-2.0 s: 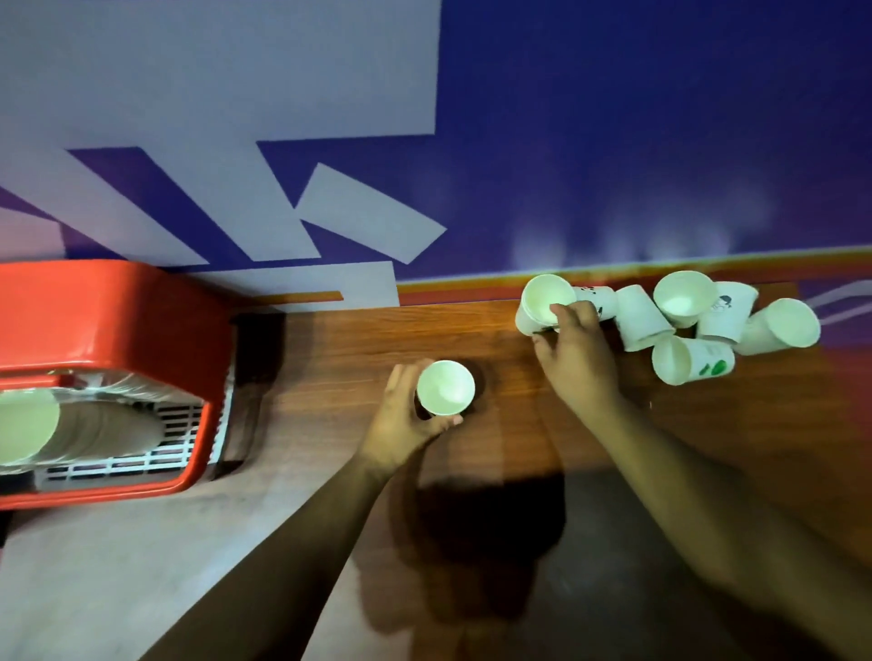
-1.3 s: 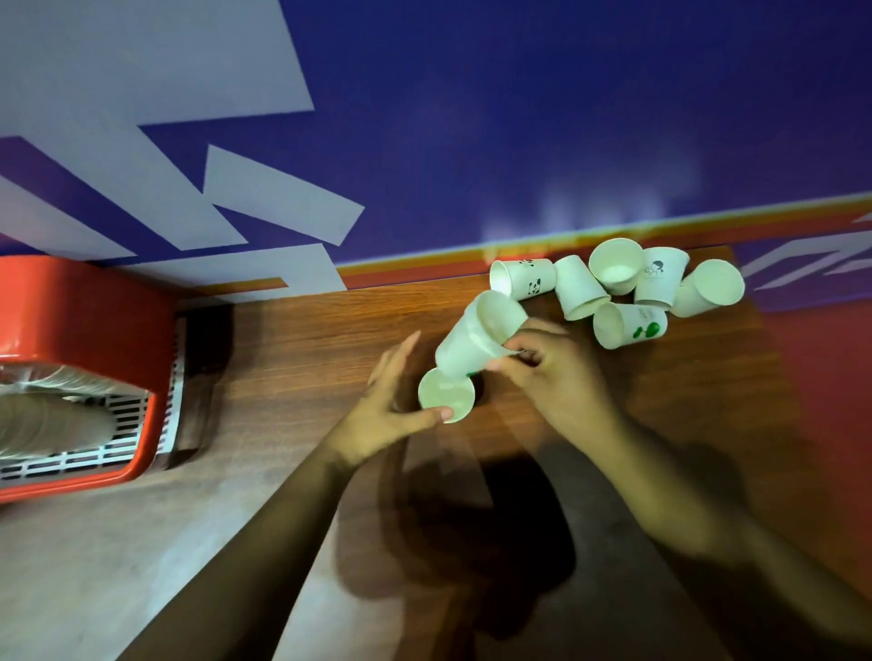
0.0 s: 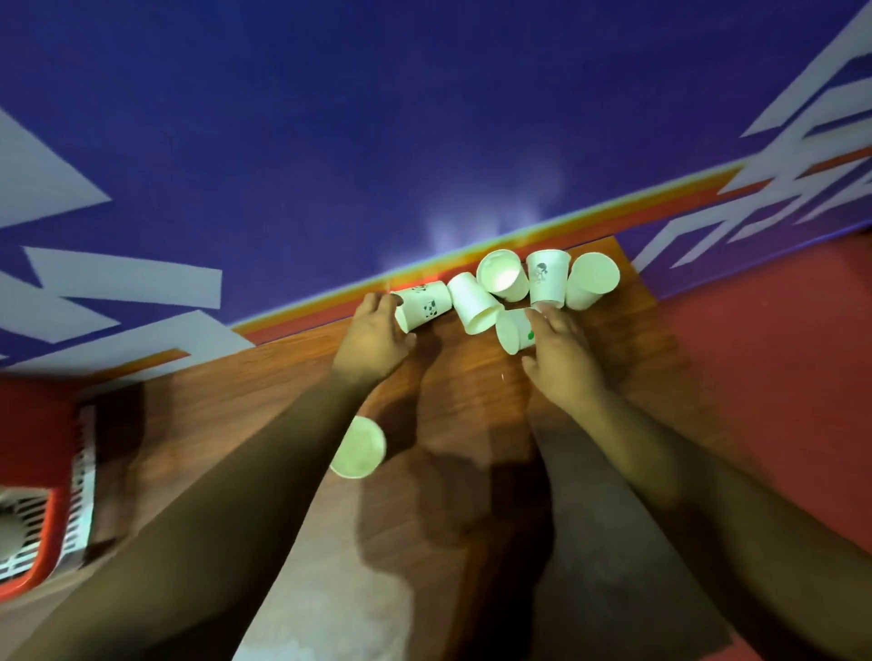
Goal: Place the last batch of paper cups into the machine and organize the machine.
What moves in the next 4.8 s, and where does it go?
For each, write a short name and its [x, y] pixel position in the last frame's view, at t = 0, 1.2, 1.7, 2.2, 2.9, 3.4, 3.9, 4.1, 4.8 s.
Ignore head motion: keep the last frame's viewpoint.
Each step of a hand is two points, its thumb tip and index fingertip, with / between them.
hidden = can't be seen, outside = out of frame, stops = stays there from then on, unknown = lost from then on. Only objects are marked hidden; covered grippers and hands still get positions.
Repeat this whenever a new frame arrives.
white paper cup with dark logo: [357, 447] [357, 447] [357, 447] [355, 472] [344, 476] [386, 419] [397, 418] [399, 408] [447, 384]
paper cup with small black prints: [421, 305] [339, 429] [362, 458] hidden hidden hidden hidden hidden hidden
paper cup with green print: [519, 330] [456, 404] [404, 412] [367, 450] [365, 446] [400, 380] [408, 379] [410, 371] hidden
plain white paper cup: [474, 303] [474, 303] [474, 303] [474, 303] [474, 303] [474, 303] [474, 303] [474, 300] [482, 357]
left hand: [412, 334]/[399, 301] [338, 443]/[330, 404] [351, 460]/[346, 411] [321, 457]/[333, 423] [340, 505]/[341, 439] [399, 430]/[379, 384] [426, 418]/[399, 383] [425, 407]/[401, 374] [476, 415]/[455, 353]
right hand: [524, 359]/[531, 311] [435, 412]/[465, 374] [379, 438]/[417, 386] [348, 492]/[363, 431] [349, 470]/[361, 457] [483, 318]/[493, 335] [489, 311]/[490, 327] [485, 299]/[486, 313] [493, 365]/[484, 337]

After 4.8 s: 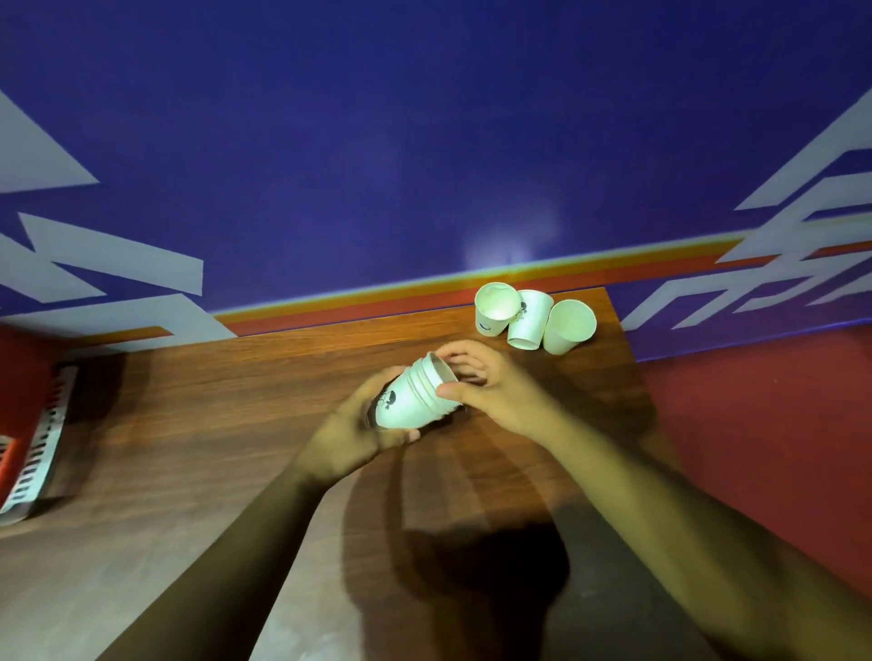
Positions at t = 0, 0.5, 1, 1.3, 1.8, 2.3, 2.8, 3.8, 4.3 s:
white paper cup with dark logo: [402, 405] [395, 392] [405, 382] [435, 376] [451, 390] [455, 390] [445, 392] [358, 418] [151, 526]
plain white paper cup: [432, 383] [420, 370] [434, 363] [465, 360] hidden hidden hidden hidden hidden
paper cup with blue logo: [495, 308] [492, 308] [470, 339] [491, 346] [484, 367] [488, 369] hidden hidden hidden
white paper cup with faint print: [568, 327] [568, 327] [568, 327] [568, 327] [567, 326] [548, 340] [483, 359] hidden hidden
paper cup with dark figure print: [529, 319] [529, 319] [529, 319] [529, 319] [529, 319] [529, 319] [525, 313] [410, 353] [177, 434]
left hand: [415, 440]/[408, 375] [413, 418]/[395, 373] [426, 410]/[405, 361] [457, 404]/[442, 353] [469, 414]/[457, 372] [472, 412]/[456, 367] [462, 408]/[453, 370] [372, 448]/[362, 397] [93, 617]/[107, 516]
right hand: [437, 393]/[435, 364] [500, 320]/[497, 313] [491, 350]/[489, 344] [512, 348]/[512, 341] [571, 347]/[576, 328] [580, 331]/[574, 332] [523, 332]/[519, 328] [431, 355]/[440, 368] [146, 494]/[160, 445]

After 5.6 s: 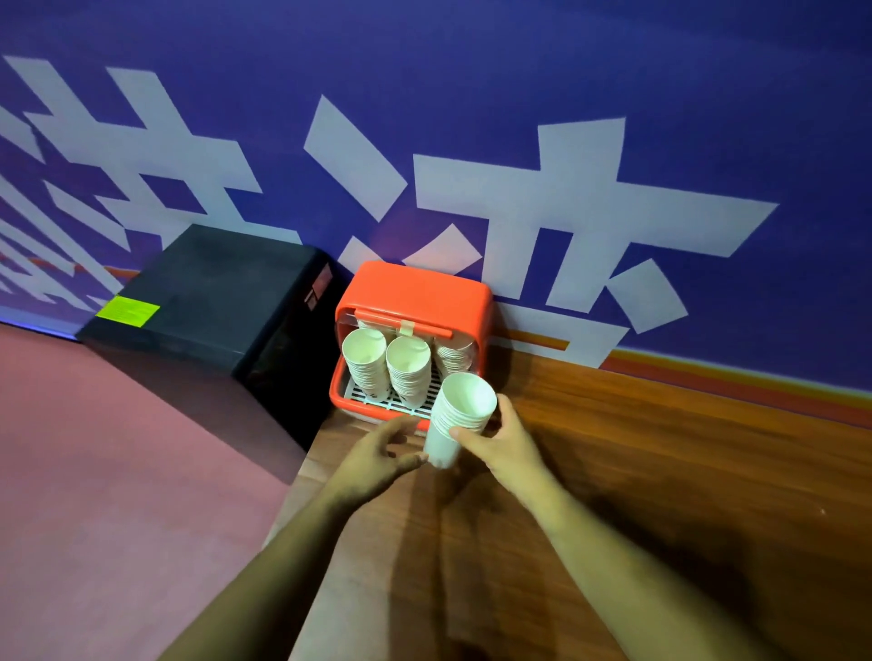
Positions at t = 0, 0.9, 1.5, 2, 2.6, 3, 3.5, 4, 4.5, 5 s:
white paper cup with dark logo: [446, 443] [438, 401] [440, 394] hidden hidden hidden hidden hidden hidden hidden
paper cup with dark figure print: [466, 402] [448, 384] [450, 377] [445, 369] [437, 358] [439, 361] [442, 364] [444, 368] [442, 365] [431, 359]
clear machine lid with orange handle: [403, 324] [403, 324] [403, 324] [402, 325] [396, 349] [401, 351] [397, 351] [405, 358] [405, 358] [398, 351]
left hand: [423, 458]/[420, 424] [377, 382]/[364, 346] [373, 379]/[361, 344] [359, 387]/[359, 353] [329, 353]/[335, 345] [363, 375]/[345, 323] [362, 373]/[340, 329] [364, 377]/[361, 358] [355, 373]/[354, 360] [355, 361]/[348, 333]
right hand: [448, 431]/[472, 397] [427, 403]/[464, 385] [428, 395]/[466, 377] [401, 345]/[428, 316] [400, 390]/[420, 361] [413, 383]/[427, 363] [406, 377]/[425, 361] [425, 386]/[454, 388] [428, 390]/[448, 386] [421, 361]/[478, 381]

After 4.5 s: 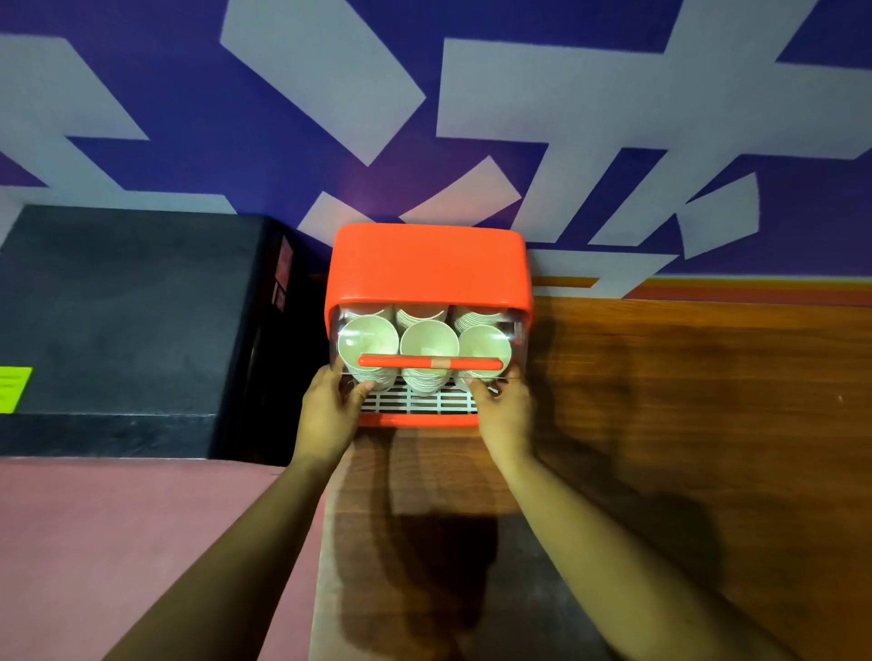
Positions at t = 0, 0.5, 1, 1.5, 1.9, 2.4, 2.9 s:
clear machine lid with orange handle: [429, 348] [429, 347] [429, 360] [427, 362] [429, 363] [429, 360] [427, 376]
left hand: [371, 383]/[361, 364] [380, 379]/[351, 336] [364, 371]/[356, 339] [365, 377]/[351, 345] [382, 403]/[348, 335] [387, 399]/[342, 315] [378, 405]/[341, 341]
right hand: [468, 381]/[487, 369] [472, 360]/[531, 360] [466, 368]/[532, 368] [463, 374]/[530, 375] [441, 403]/[535, 367] [426, 392]/[494, 346] [466, 395]/[534, 368]

